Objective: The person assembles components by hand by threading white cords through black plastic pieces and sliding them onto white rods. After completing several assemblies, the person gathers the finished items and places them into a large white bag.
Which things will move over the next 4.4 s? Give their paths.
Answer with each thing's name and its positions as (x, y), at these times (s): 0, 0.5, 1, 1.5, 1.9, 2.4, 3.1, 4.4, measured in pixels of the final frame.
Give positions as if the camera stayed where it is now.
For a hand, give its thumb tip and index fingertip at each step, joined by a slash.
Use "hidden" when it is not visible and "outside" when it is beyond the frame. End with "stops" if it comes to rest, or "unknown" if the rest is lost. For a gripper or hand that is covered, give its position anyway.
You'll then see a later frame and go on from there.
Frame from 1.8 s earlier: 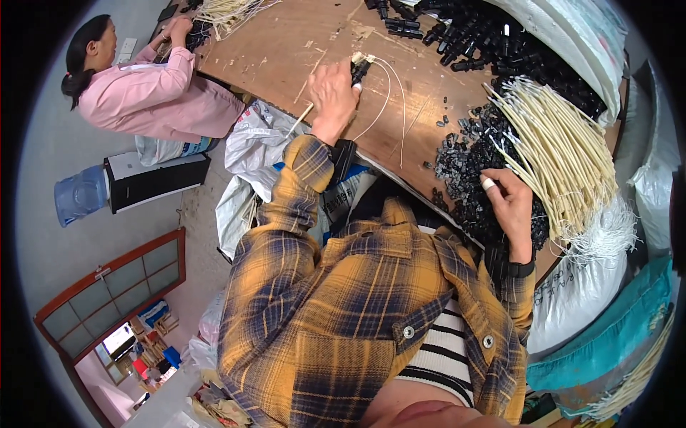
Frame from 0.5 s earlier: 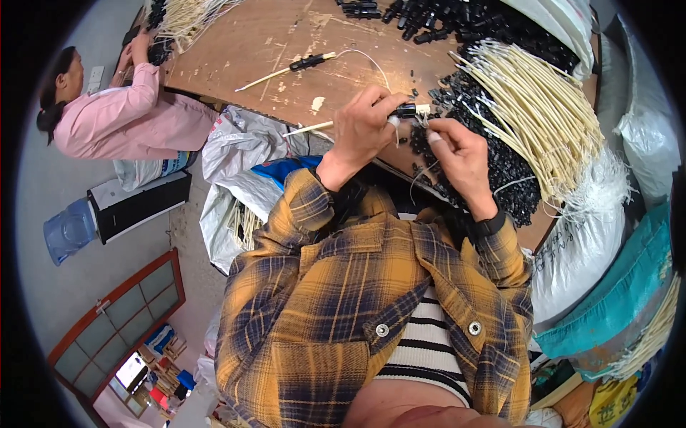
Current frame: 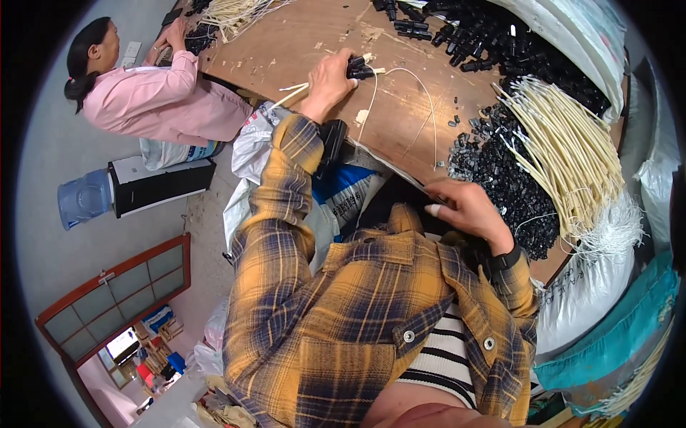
cream rod with black fitting and white cord: (355, 64) (366, 79) (315, 63) (320, 64) stops
cream rod with black fitting and white cord: (361, 74) (381, 90) (327, 73) stops
black plastic sleeve: hidden hidden hidden hidden hidden (479, 65) (449, 94) (480, 145)
cream rod with white cord: hidden hidden hidden hidden hidden (528, 169) (507, 129) (478, 146)
left hand: (355, 77)/(352, 56) (373, 96)/(368, 75) (320, 69)/(315, 58) (320, 83)/(311, 59) (382, 106)/(391, 87) (471, 82)/(476, 71) (450, 103)/(459, 88) (474, 152)/(483, 142)
right hand: (431, 212)/(427, 190) (407, 151)/(403, 130) (405, 194)/(401, 179) (421, 196)/(416, 179) (484, 184)/(482, 172) (550, 191)/(556, 183) (534, 181)/(533, 173) (493, 170)/(498, 164)

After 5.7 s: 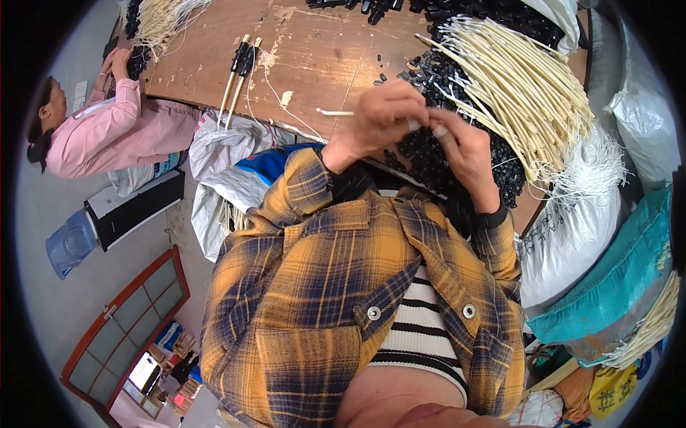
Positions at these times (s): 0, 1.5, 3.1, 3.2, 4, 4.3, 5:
cream rod with white cord: (370, 113) (399, 93) (262, 86) stops
black plastic sleeve: hidden hidden hidden hidden (396, 74) (402, 88) (409, 95)
cream rod with white cord: hidden hidden hidden hidden (448, 111) (451, 109) (405, 96)
left hand: (421, 120)/(426, 117) (428, 105)/(436, 97) (329, 38)/(329, 16) (344, 33)/(346, 11) (389, 77)/(404, 68) (392, 73)/(412, 82) (411, 108)/(417, 96)
right hand: (434, 124)/(431, 115) (447, 107)/(449, 101) (444, 137)/(446, 126) (462, 128)/(465, 118) (468, 129)/(466, 115) (480, 131)/(492, 105) (431, 126)/(436, 116)

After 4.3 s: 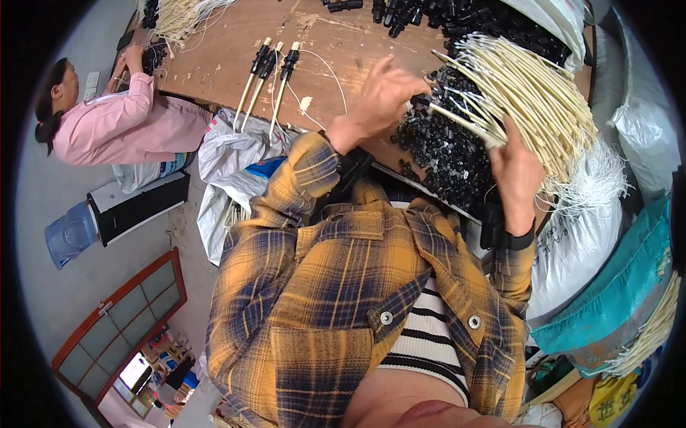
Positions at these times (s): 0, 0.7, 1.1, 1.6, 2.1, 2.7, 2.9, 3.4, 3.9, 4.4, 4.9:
black plastic sleeve: (419, 101) (425, 107) (427, 116) (434, 121) (445, 136) (452, 137) (455, 138) (461, 140) (377, 86) (305, 56) (305, 59)
cream rod with white cord: (463, 123) (423, 108) (394, 111) (395, 120) (412, 132) (407, 120) (411, 123) (423, 130) (393, 113) (292, 76) (287, 90)
left hand: (410, 85)/(429, 95) (427, 120)/(432, 109) (412, 116)/(434, 107) (428, 134)/(451, 116) (401, 85)/(419, 75) (456, 136)/(478, 133) (442, 124)/(453, 108) (441, 139)/(463, 121) (444, 132)/(443, 133) (311, 60)/(304, 50) (371, 15)/(371, 9)
right hand: (490, 144)/(502, 119) (446, 138)/(450, 129) (456, 131)/(456, 123) (441, 138)/(442, 127) (458, 138)/(455, 134) (459, 131)/(452, 125) (461, 123)/(463, 119) (487, 135)/(478, 120) (459, 138)/(461, 137) (414, 155)/(407, 136) (520, 155)/(523, 153)

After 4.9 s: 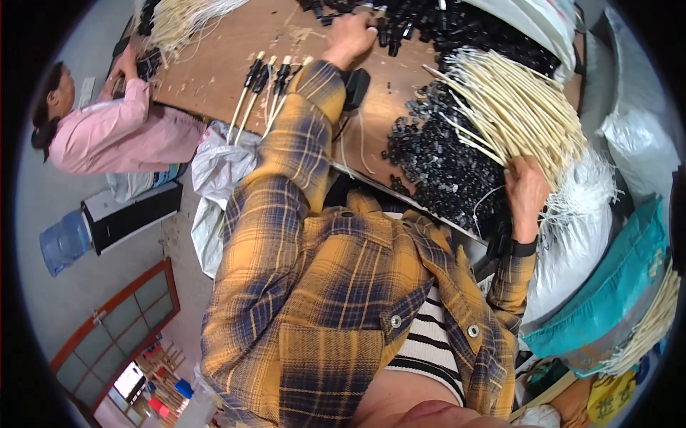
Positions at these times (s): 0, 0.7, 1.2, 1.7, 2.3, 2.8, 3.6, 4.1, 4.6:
black plastic sleeve: (370, 15) (402, 87) (417, 113) (431, 116) (427, 126) (432, 137) (440, 154) (450, 152) hidden
cream rod with white cord: (488, 151) (454, 124) (447, 140) (424, 121) (402, 129) (398, 131) (413, 149) (421, 146) hidden
left hand: (368, 28)/(369, 23) (397, 91)/(413, 77) (414, 106)/(423, 97) (431, 128)/(428, 121) (417, 133)/(434, 119) (415, 140)/(439, 129) (407, 103)/(420, 95) (382, 95)/(390, 89) (439, 139)/(456, 132)
right hand: (510, 168)/(513, 166) (483, 160)/(483, 151) (461, 156)/(464, 146) (438, 155)/(448, 146) (453, 148)/(453, 142) (446, 148)/(448, 140) (450, 155)/(447, 151) (460, 151)/(458, 150) (453, 140)/(453, 140)

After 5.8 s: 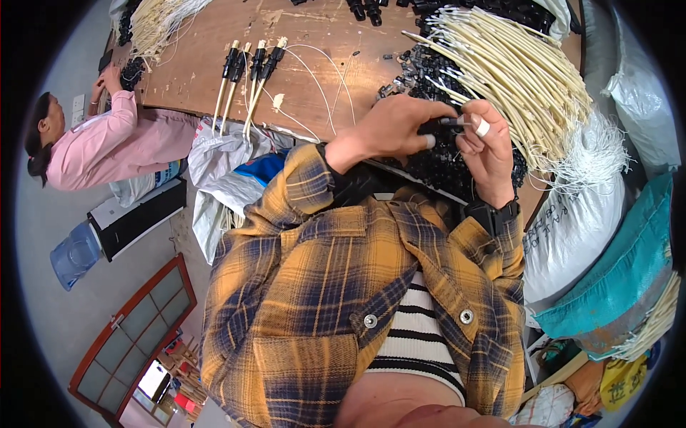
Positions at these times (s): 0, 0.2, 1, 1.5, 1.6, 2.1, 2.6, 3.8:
black plastic sleeve: (448, 123) (421, 114) (288, 54) (276, 55) (277, 57) (283, 64) stops
cream rod with white cord: hidden (368, 112) (267, 84) (261, 83) (263, 85) (271, 92) stops
black plastic sleeve: hidden hidden hidden hidden hidden (361, 27) (412, 83) (404, 85)
cream rod with white cord: hidden hidden hidden hidden (468, 103) (469, 105) (455, 104) (402, 87)
left hand: (433, 138)/(454, 111) (412, 125)/(426, 108) (298, 62)/(290, 51) (304, 74)/(307, 66) (315, 65)/(323, 57) (361, 35)/(361, 30) (404, 88)/(424, 69) (413, 98)/(418, 89)
right hand: (476, 119)/(464, 106) (453, 135)/(441, 112) (399, 134)/(393, 121) (474, 127)/(476, 114) (497, 124)/(499, 113) (496, 125)/(496, 115) (459, 114)/(457, 99) (421, 121)/(429, 105)

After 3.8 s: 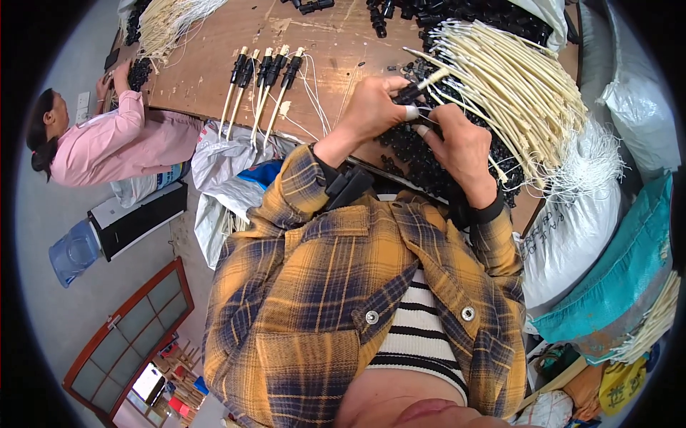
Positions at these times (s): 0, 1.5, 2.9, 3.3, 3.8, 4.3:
black plastic sleeve: (407, 94) hidden hidden (436, 120) (430, 108) (423, 107)
cream rod with white cord: (405, 96) (373, 113) (377, 121) (398, 116) (388, 100) (387, 109)
left hand: (416, 107)/(420, 98) (409, 119)/(418, 104) (413, 116)/(419, 119) (391, 66)/(403, 57) (439, 111)/(444, 101) (429, 113)/(434, 103)
right hand: (423, 130)/(430, 114) (435, 120)/(435, 113) (432, 130)/(429, 118) (451, 122)/(447, 116) (445, 111)/(440, 111) (439, 115)/(437, 110)

